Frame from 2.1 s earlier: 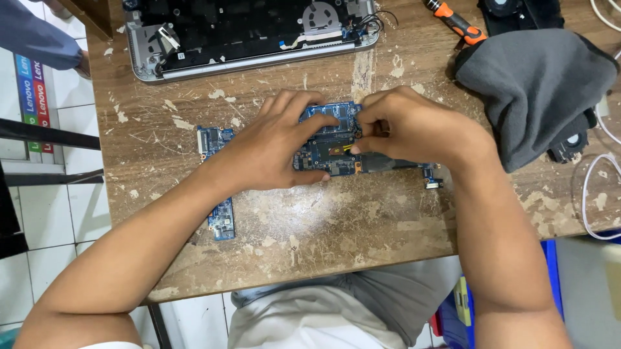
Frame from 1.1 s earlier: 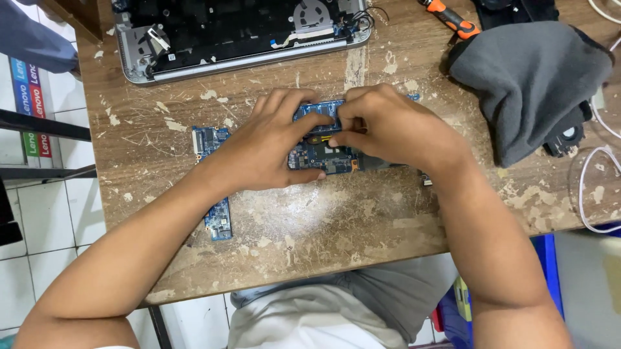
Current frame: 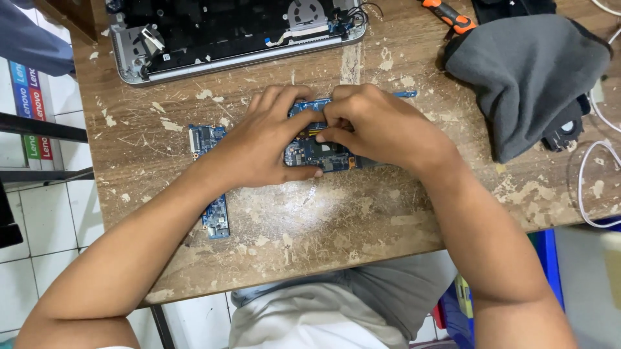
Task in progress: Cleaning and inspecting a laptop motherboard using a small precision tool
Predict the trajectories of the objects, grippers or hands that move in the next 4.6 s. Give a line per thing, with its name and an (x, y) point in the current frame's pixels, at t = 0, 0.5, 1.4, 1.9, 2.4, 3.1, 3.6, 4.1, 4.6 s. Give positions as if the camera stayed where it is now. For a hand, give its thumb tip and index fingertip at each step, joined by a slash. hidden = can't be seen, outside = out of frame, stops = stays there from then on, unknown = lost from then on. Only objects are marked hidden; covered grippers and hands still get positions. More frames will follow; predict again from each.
yellow toothbrush: (314, 133) (318, 144) (345, 151) (344, 150) (343, 151) (343, 153) (338, 157) (344, 155) (333, 157)
right hand: (323, 137)/(338, 136) (327, 145)/(342, 143) (356, 154)/(375, 152) (356, 150)/(374, 150) (356, 153)/(378, 148) (355, 159)/(377, 153) (352, 155)/(365, 161) (359, 159)/(368, 160) (345, 158)/(358, 162)

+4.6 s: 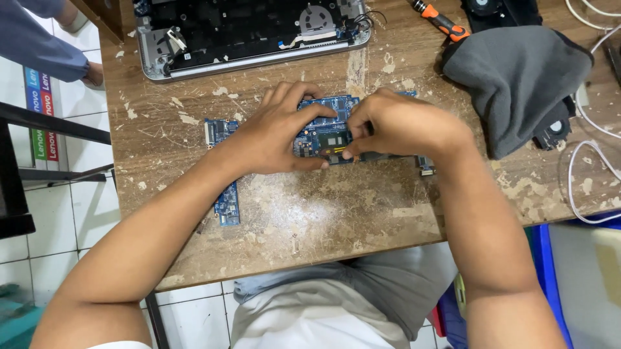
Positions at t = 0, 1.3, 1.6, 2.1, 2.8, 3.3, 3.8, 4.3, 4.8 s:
yellow toothbrush: (340, 149) (354, 143) (342, 137) (336, 133) (352, 138) (342, 143) (346, 142) stops
right hand: (351, 150)/(363, 154) (372, 145)/(373, 148) (359, 138)/(357, 143) (355, 139)/(357, 144) (371, 136)/(374, 145) (362, 142)/(361, 151) stops

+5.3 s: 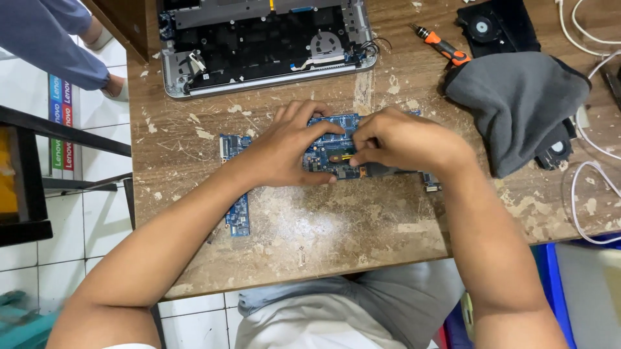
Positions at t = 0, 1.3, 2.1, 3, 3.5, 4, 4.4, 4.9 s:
yellow toothbrush: (346, 157) (348, 147) (349, 136) (373, 135) (373, 141) (352, 143) (331, 143) (321, 142)
left hand: (329, 181)/(338, 134) (328, 182)/(338, 135) (328, 184)/(337, 133) (319, 151)/(334, 136) (318, 146)/(334, 135) (317, 136)/(335, 134) (300, 134)/(332, 135) (296, 136)/(330, 135)
right hand: (362, 160)/(361, 164) (358, 147)/(361, 145) (358, 132)/(359, 136) (385, 136)/(391, 136) (385, 138)/(393, 137) (363, 137)/(371, 140) (343, 140)/(348, 143) (336, 140)/(338, 141)

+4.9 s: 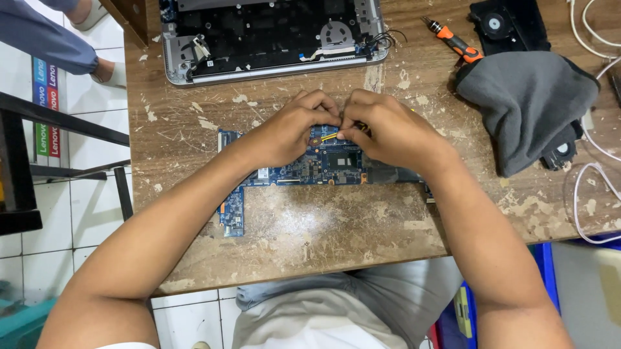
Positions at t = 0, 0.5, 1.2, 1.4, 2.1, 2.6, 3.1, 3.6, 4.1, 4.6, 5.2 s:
yellow toothbrush: (331, 136) (326, 125) (331, 116) (339, 116) (378, 116) (379, 130) (365, 140) (340, 138) (338, 129) (336, 124) (341, 164)
blue laptop motherboard: (323, 163) (324, 162) (324, 161) (326, 160) (329, 160) (329, 160) (330, 161) (327, 161) (326, 162) (324, 161) (311, 159)
left hand: (305, 129)/(339, 129) (298, 124)/(339, 114) (321, 143)/(340, 103) (324, 141)/(342, 104) (330, 143)/(346, 117) (330, 145)/(343, 118) (328, 140)/(341, 122) (319, 125)/(336, 125) (308, 124)/(335, 124) (299, 124)/(334, 121) (299, 120)/(330, 117)
right hand: (346, 134)/(349, 136) (338, 122)/(346, 126) (342, 117)/(350, 121) (352, 118)/(358, 120) (390, 116)/(400, 119) (394, 132)/(396, 136) (378, 138)/(382, 143) (357, 139)/(356, 141) (349, 130)/(354, 133) (351, 130)/(352, 128) (323, 140)/(324, 132)

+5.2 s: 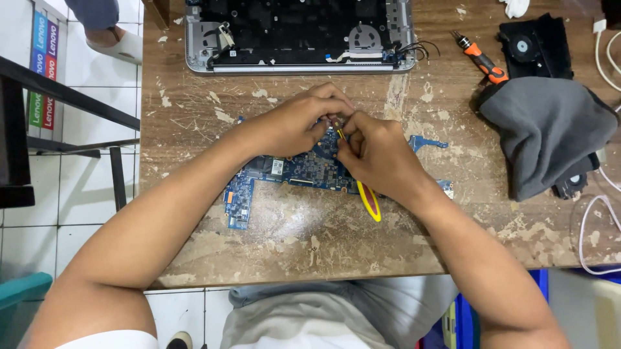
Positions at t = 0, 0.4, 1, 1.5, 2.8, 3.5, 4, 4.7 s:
yellow toothbrush: (356, 172) (360, 192) (346, 149) (370, 153) (397, 138) (358, 133) stops
blue laptop motherboard: (327, 164) (323, 164) (331, 166) (341, 169) stops
left hand: (320, 123)/(351, 123) (320, 128)/(352, 123) (323, 128)/(354, 128) (324, 127)/(358, 132) (324, 132)/(359, 133) (347, 151)/(357, 133) (345, 152)/(363, 128) (341, 158)/(361, 126)
right hand: (340, 146)/(342, 138) (342, 168)/(346, 163) (358, 152)/(353, 155) (390, 151)/(386, 157) (405, 135)/(414, 140) (368, 134)/(371, 140) (367, 136)/(371, 138) (365, 138)/(369, 143)

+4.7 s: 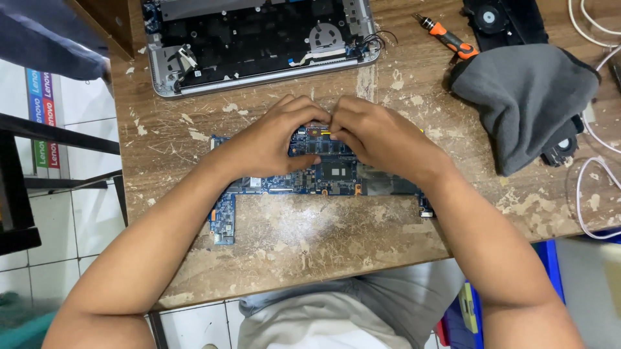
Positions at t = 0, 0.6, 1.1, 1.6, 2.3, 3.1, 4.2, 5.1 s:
yellow toothbrush: (326, 133) (326, 134) (325, 135) (322, 135) (325, 132) (334, 145) (325, 132) (338, 150)
left hand: (317, 160)/(331, 125) (317, 165)/(330, 127) (318, 165)/(331, 124) (318, 166)/(331, 124) (317, 167)/(331, 127) (320, 165)/(336, 126) (317, 165)/(330, 129) (297, 157)/(332, 129)
right hand: (337, 137)/(341, 141) (336, 137)/(338, 142) (335, 137)/(340, 141) (331, 138)/(338, 143) (335, 136)/(341, 140) (347, 146)/(349, 155) (334, 134)/(341, 139) (352, 151)/(347, 151)

